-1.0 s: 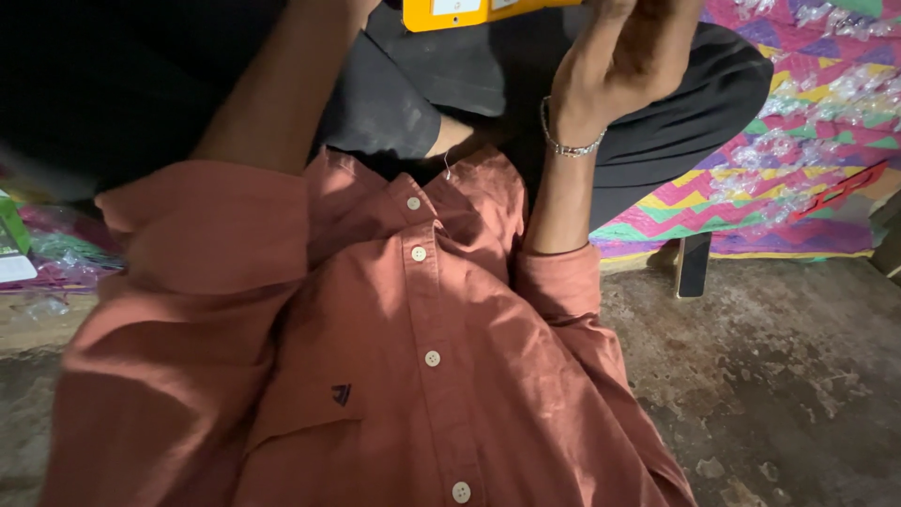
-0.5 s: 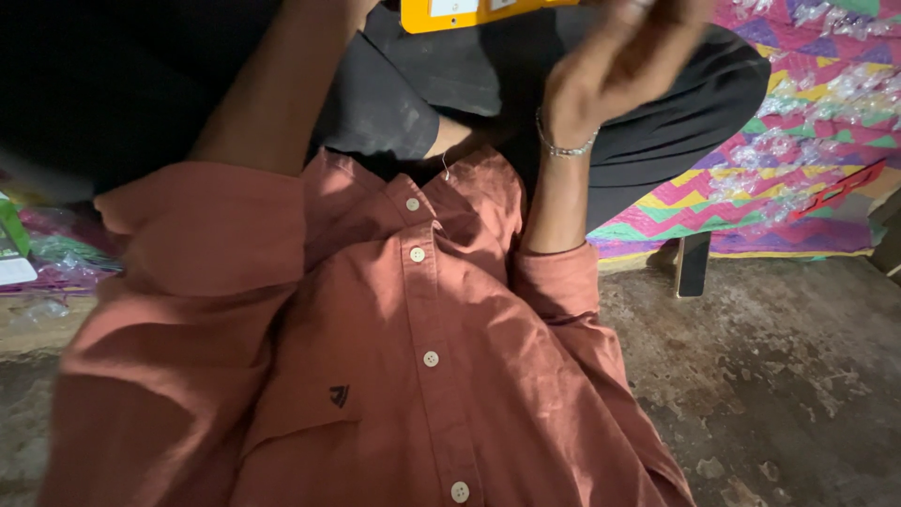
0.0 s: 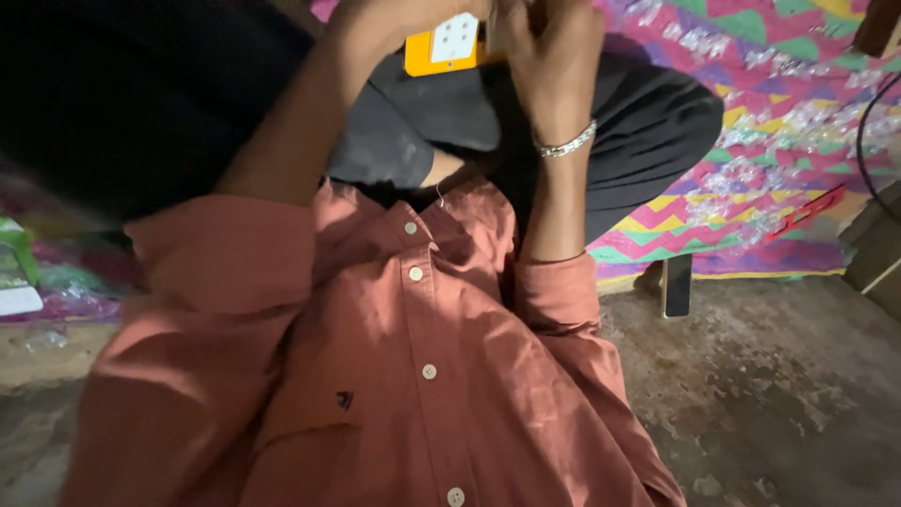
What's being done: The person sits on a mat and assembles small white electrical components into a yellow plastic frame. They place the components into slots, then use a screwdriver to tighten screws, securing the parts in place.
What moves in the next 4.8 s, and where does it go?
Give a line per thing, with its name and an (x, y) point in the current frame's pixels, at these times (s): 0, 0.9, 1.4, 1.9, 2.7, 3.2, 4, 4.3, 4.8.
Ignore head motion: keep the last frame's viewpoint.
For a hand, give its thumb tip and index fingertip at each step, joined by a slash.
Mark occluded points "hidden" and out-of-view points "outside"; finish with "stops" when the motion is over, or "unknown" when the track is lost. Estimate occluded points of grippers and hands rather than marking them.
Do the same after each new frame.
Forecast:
yellow plastic frame with white socket and switch: (462, 39) (457, 18) (451, 12) (443, 15) (467, 16) stops
orange-handled screwdriver: hidden hidden outside outside (609, 13) (549, 16) stops
left hand: (497, 15)/(487, 4) outside outside (469, 1)/outside (457, 5)/outside (459, 5)/outside (458, 4)/outside stops
right hand: outside/(530, 17) outside outside outside (620, 12)/outside (560, 18)/outside (552, 12)/outside (555, 13)/outside (548, 34)/outside

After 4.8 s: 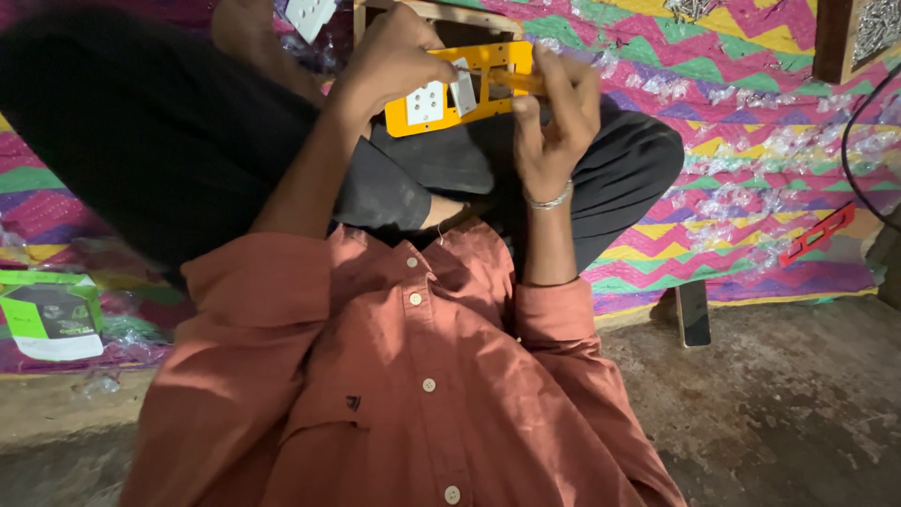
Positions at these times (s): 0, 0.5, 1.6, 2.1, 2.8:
right hand: (515, 93)/(545, 47) (530, 71)/(558, 33) (521, 71)/(553, 69) (514, 72)/(546, 67) (521, 73)/(554, 43)

